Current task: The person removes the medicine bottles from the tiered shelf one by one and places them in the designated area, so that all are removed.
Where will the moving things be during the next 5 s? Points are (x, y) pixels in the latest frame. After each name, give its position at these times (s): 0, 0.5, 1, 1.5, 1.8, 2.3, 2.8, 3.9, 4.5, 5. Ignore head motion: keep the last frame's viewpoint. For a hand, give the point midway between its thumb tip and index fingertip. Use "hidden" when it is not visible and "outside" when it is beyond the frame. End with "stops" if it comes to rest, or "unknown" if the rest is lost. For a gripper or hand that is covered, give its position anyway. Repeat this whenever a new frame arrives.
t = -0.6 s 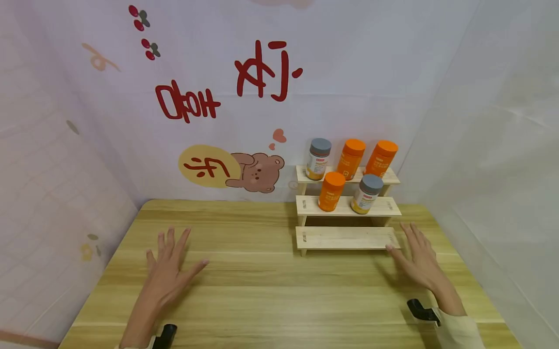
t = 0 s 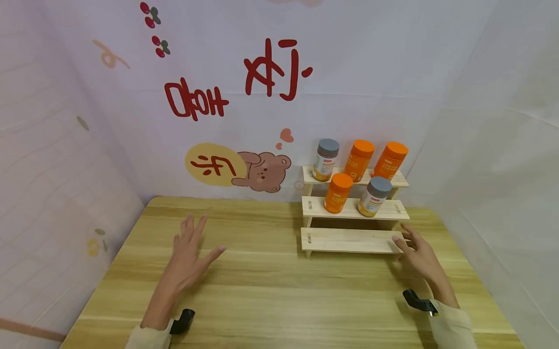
left hand: (212, 232) (223, 220) (238, 205) (248, 195) (259, 192) (273, 179) (289, 172) (316, 159) (326, 156) (327, 158)

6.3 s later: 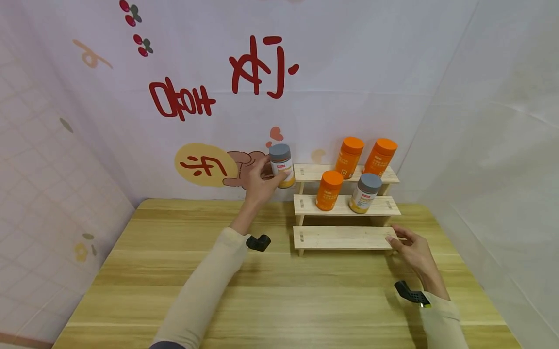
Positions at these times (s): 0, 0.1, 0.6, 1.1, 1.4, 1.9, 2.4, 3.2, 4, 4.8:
gray-capped white medicine bottle: (282, 166) (279, 168) (270, 181) (265, 195) (262, 203) stops
left hand: (283, 163) (280, 165) (270, 181) (264, 196) (261, 204) (259, 209) (260, 209) (255, 191) (262, 176) (286, 164)

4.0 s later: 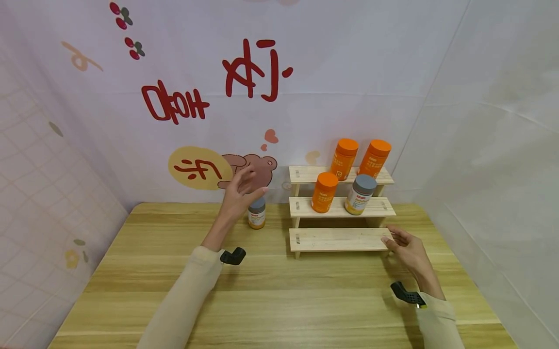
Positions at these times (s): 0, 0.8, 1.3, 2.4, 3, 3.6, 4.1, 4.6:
orange medicine bottle: (344, 159) (344, 159) (344, 159) (344, 159) (344, 160) (344, 160) (337, 159) (322, 157)
left hand: (257, 178) (281, 167) (298, 161) (333, 148) (345, 150) (348, 152) (340, 150) (325, 148)

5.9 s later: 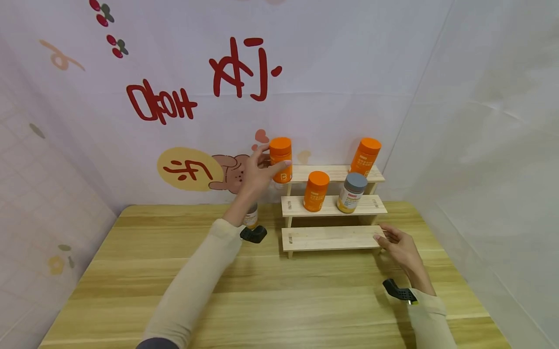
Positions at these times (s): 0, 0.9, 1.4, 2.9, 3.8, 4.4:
orange medicine bottle: (281, 160) (249, 182) (235, 185) (219, 216) stops
left hand: (281, 152) (248, 174) (234, 179) (219, 213) (220, 214) (217, 200)

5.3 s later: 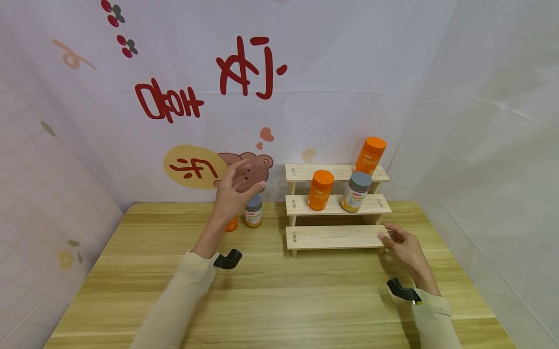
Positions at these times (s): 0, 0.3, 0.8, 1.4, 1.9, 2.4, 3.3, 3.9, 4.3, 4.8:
left hand: (254, 172) (273, 166) (302, 157) (333, 147) (345, 143) (361, 139) (377, 146) (379, 150) (381, 147) (373, 141)

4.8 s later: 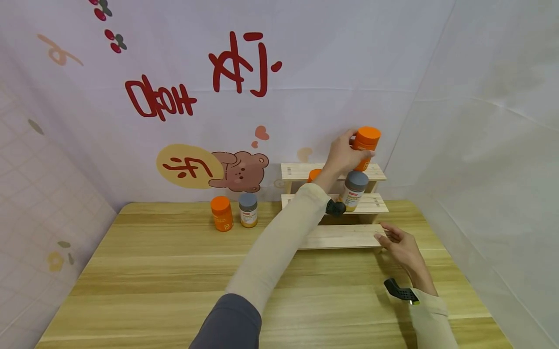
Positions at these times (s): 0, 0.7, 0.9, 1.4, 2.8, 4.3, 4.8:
orange medicine bottle: (364, 148) (346, 146) (339, 145) (321, 144) (287, 163) (252, 202) (247, 217)
left hand: (370, 139) (350, 136) (343, 134) (325, 133) (288, 154) (254, 197) (249, 214)

